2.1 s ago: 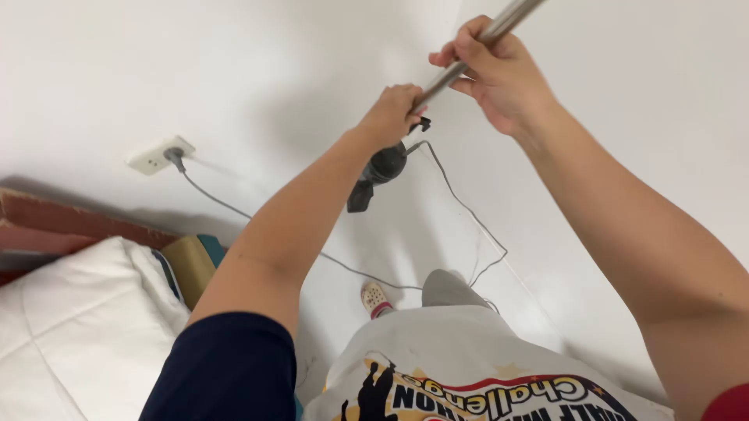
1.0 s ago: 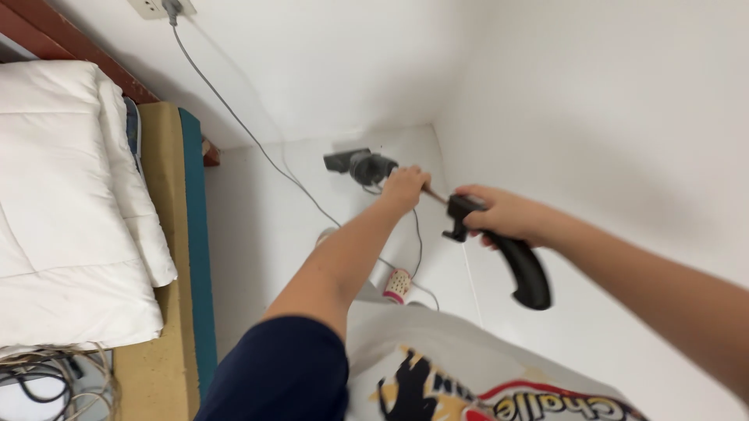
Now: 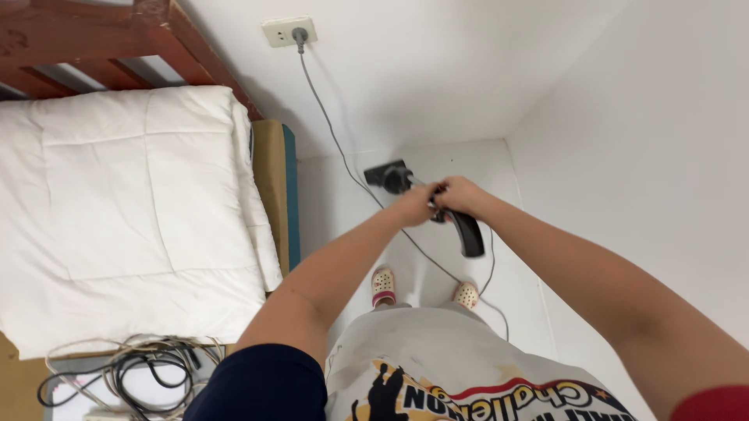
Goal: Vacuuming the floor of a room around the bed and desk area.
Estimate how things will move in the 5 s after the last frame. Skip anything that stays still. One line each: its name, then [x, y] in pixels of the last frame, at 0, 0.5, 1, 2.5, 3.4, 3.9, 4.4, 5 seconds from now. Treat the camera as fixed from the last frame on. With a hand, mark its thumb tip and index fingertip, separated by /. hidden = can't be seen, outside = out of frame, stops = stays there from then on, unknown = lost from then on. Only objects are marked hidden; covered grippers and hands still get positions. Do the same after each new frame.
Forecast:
black corded stick vacuum cleaner: [404, 179] [398, 183] [422, 283] [379, 244] [470, 306] [402, 200] [390, 177] [493, 268]
left hand: [436, 211]/[443, 188] [433, 221]/[447, 190] [496, 308]/[498, 275] [438, 270]/[444, 233] [534, 342]/[536, 288] [440, 232]/[450, 192] [430, 212]/[448, 178] [561, 352]/[580, 299]
right hand: [436, 201]/[434, 196] [434, 221]/[432, 209] [505, 316]/[491, 288] [472, 260]/[460, 240] [569, 333]/[554, 310] [453, 217]/[453, 205] [443, 200]/[446, 195] [587, 328]/[583, 308]

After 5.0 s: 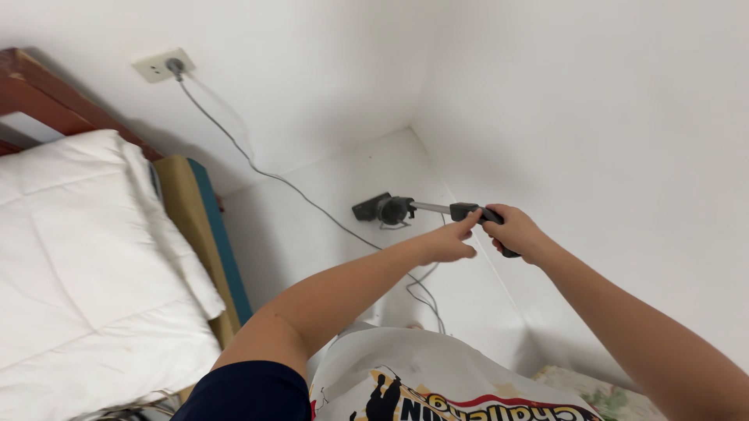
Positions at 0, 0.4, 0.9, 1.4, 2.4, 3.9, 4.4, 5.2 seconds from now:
black corded stick vacuum cleaner: [403, 208] [450, 252] [403, 182] [376, 136] [487, 225] [461, 132] [476, 130] [552, 218]
left hand: [473, 255]/[477, 210] [530, 285]/[528, 234] [452, 204]/[453, 166] [405, 156]/[416, 164] [577, 251]/[580, 261] [504, 136]/[500, 149] [541, 144]/[534, 154] [645, 211]/[638, 229]
right hand: [486, 227]/[481, 215] [541, 253]/[531, 238] [457, 179]/[454, 175] [409, 157]/[409, 162] [577, 268]/[565, 260] [509, 135]/[510, 141] [519, 155]/[518, 159] [628, 224]/[627, 234]

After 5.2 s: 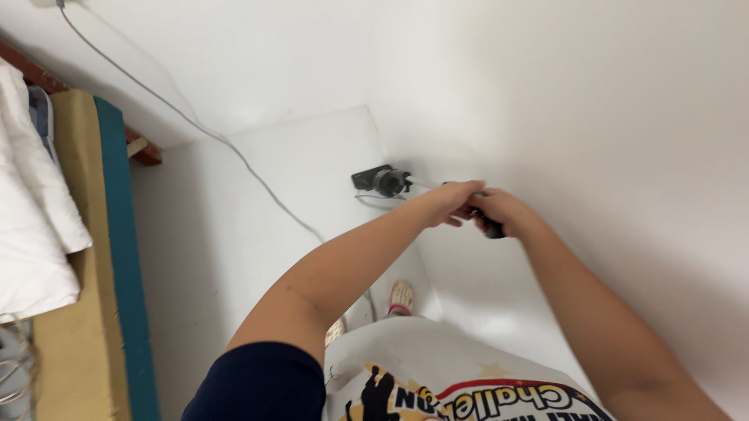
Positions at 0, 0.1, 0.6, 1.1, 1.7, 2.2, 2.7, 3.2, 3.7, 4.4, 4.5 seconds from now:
black corded stick vacuum cleaner: [399, 181] [399, 197] [410, 258] [409, 208] [365, 130] [326, 99] [307, 130] [263, 202] [196, 145] [166, 91] [171, 82]
left hand: [482, 183]/[483, 204] [493, 205]/[492, 225] [521, 323]/[518, 330] [500, 234]/[496, 246] [415, 133]/[415, 138] [349, 113]/[357, 112] [354, 157]/[359, 153] [358, 206]/[358, 209] [278, 144]/[279, 156] [225, 67]/[234, 78] [238, 54]/[244, 61]
right hand: [468, 196]/[467, 207] [477, 217]/[476, 228] [503, 317]/[498, 327] [486, 237]/[484, 248] [402, 135]/[407, 139] [360, 92]/[362, 98] [363, 156]/[365, 158] [349, 229]/[342, 217] [269, 169]/[271, 165] [223, 73]/[227, 75] [232, 55]/[232, 57]

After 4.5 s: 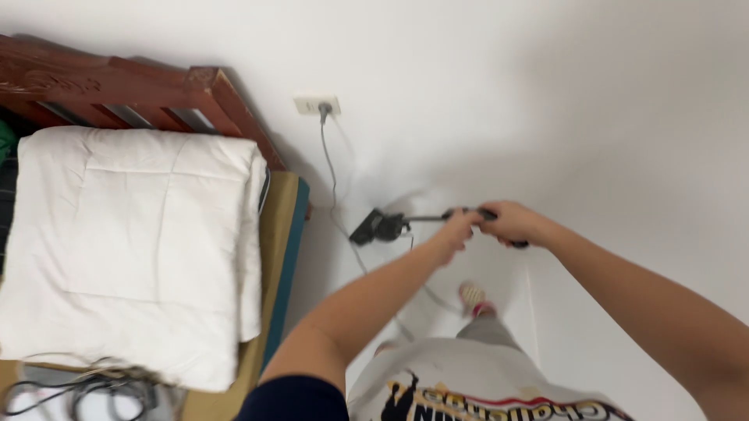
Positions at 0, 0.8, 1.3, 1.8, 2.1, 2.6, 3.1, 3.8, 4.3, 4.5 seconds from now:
black corded stick vacuum cleaner: [398, 225] [401, 202] [378, 183] [384, 179] [440, 172] [445, 172] [417, 172] [457, 188] [408, 216] [434, 207]
left hand: [479, 219]/[473, 216] [500, 174]/[479, 171] [450, 141]/[436, 145] [449, 140]/[421, 151] [494, 108]/[465, 126] [509, 113]/[476, 133] [467, 126]/[450, 133] [494, 116]/[495, 126] [460, 176]/[434, 164] [466, 159]/[452, 138]
right hand: [481, 228]/[475, 224] [498, 175]/[491, 173] [454, 146]/[448, 145] [449, 147]/[441, 147] [501, 113]/[494, 117] [517, 126]/[508, 132] [473, 131]/[469, 134] [532, 109]/[512, 121] [470, 160]/[460, 163] [495, 129]/[481, 134]

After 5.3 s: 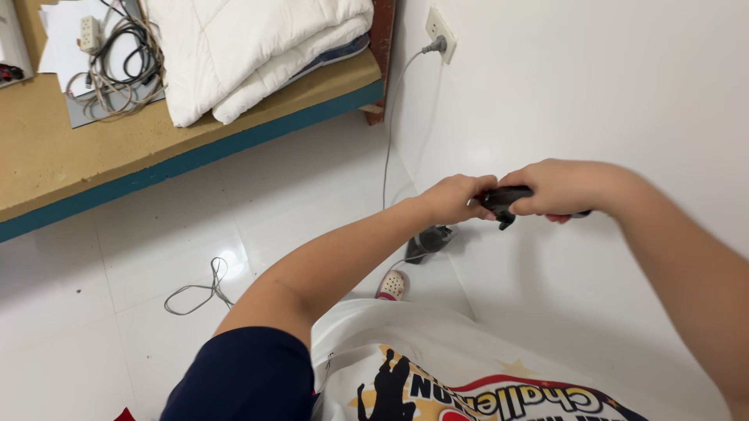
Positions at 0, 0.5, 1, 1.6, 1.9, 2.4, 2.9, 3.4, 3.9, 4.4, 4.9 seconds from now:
black corded stick vacuum cleaner: [438, 236] [363, 230] [405, 194] [278, 143] [250, 128] [244, 161] [282, 260] [242, 224] [187, 177] [208, 236] [226, 260]
left hand: [492, 220]/[494, 196] [441, 194]/[441, 169] [400, 200]/[413, 183] [317, 176]/[318, 151] [269, 168]/[275, 142] [294, 207]/[302, 166] [371, 262]/[361, 237] [312, 260]/[308, 226] [225, 243]/[232, 210] [269, 274]/[268, 224] [305, 258]/[302, 232]
right hand: [516, 211]/[503, 202] [461, 185]/[456, 178] [418, 201]/[412, 199] [317, 169]/[330, 158] [282, 192]/[297, 177] [301, 190]/[305, 179] [356, 272]/[352, 261] [302, 270]/[300, 254] [234, 228]/[242, 218] [264, 261]/[271, 255] [282, 272]/[283, 264]

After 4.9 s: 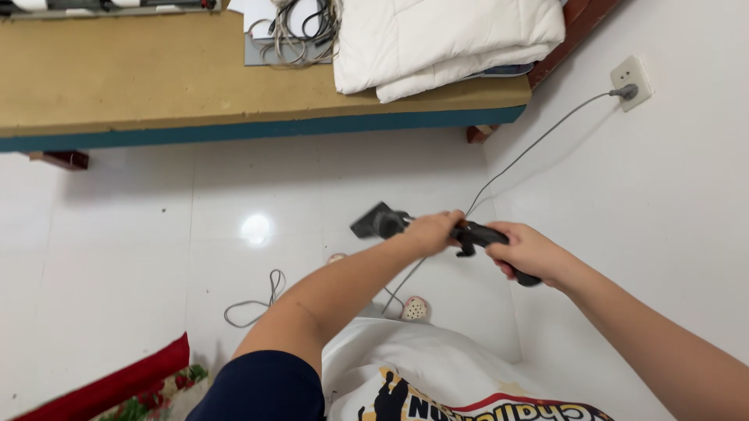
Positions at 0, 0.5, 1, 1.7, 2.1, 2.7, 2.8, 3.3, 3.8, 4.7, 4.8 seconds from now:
black corded stick vacuum cleaner: [398, 223] [333, 144] [321, 121] [403, 170] [410, 195] [304, 240] [330, 229] [382, 204] [399, 238] [442, 294] [457, 314]
left hand: [461, 245]/[462, 220] [354, 188]/[362, 153] [326, 171]/[332, 156] [430, 175]/[420, 161] [389, 201]/[378, 192] [339, 204]/[330, 198] [326, 206]/[319, 200] [353, 197]/[341, 194] [370, 247]/[354, 247] [389, 360]/[368, 362] [398, 367]/[378, 369]
right hand: [487, 251]/[475, 243] [356, 183]/[358, 180] [324, 192]/[329, 189] [503, 142]/[501, 144] [494, 113]/[488, 117] [408, 181]/[403, 178] [420, 162]/[415, 161] [436, 98]/[426, 105] [404, 128]/[385, 139] [414, 176]/[404, 189] [428, 198]/[414, 211]

